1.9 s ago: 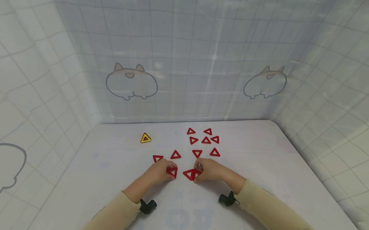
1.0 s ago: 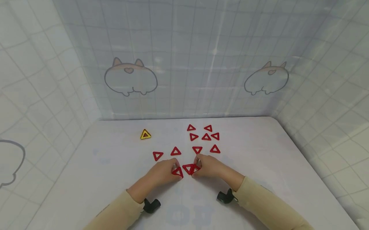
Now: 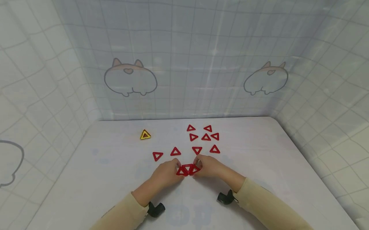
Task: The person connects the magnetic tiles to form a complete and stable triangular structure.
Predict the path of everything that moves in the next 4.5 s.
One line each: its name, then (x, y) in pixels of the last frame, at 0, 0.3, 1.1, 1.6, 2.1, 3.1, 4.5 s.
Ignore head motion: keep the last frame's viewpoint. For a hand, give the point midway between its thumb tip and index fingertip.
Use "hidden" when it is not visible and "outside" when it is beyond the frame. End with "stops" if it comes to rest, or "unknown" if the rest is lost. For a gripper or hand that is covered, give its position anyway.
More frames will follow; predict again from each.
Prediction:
left hand: (176, 175) (177, 173) (179, 168) (182, 166) (182, 166) (185, 166) (185, 169)
right hand: (189, 173) (189, 170) (187, 167) (185, 165) (186, 164) (210, 137) (212, 138)

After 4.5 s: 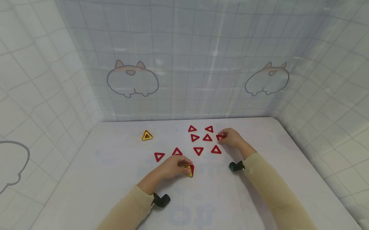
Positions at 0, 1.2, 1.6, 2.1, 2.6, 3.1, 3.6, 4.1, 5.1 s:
red and yellow triangular magnetic tile: (220, 137) (228, 142) (220, 151) (207, 162) (201, 168) (199, 170) (196, 170) (193, 170) (193, 170)
right hand: (214, 139) (222, 144) (214, 154) (202, 165) (194, 170) (192, 173) (190, 173) (188, 171) (191, 169)

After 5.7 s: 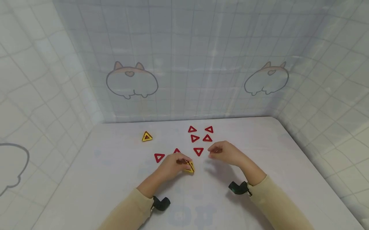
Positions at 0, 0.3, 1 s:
red and yellow triangular magnetic tile: (189, 167) (182, 155) (173, 134)
red and yellow triangular magnetic tile: (190, 167) (183, 156) (174, 135)
red and yellow triangular magnetic tile: (189, 167) (182, 156) (172, 135)
red and yellow triangular magnetic tile: (191, 167) (184, 155) (174, 134)
left hand: (186, 166) (179, 154) (168, 132)
right hand: (204, 155) (208, 145) (208, 129)

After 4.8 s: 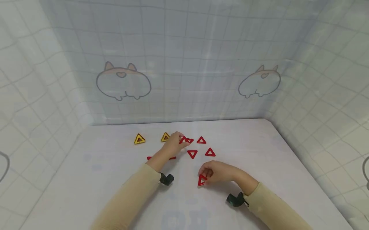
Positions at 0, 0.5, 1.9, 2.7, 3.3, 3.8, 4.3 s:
red and yellow triangular magnetic tile: (202, 180) (198, 179) (191, 174) stops
red and yellow triangular magnetic tile: (184, 140) (180, 158) (183, 174) stops
left hand: (181, 142) (177, 160) (181, 178) (180, 179) stops
right hand: (198, 182) (193, 181) (186, 177) (186, 177) (188, 163) (185, 144) (183, 143)

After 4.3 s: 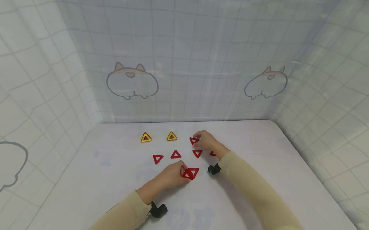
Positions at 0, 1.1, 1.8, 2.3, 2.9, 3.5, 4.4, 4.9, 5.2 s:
red and yellow triangular magnetic tile: (194, 141) (194, 142) (196, 143) (197, 140) (203, 153) (202, 168) (199, 172) stops
right hand: (188, 142) (189, 143) (188, 145) (191, 142) (196, 157) (196, 171) (194, 175) stops

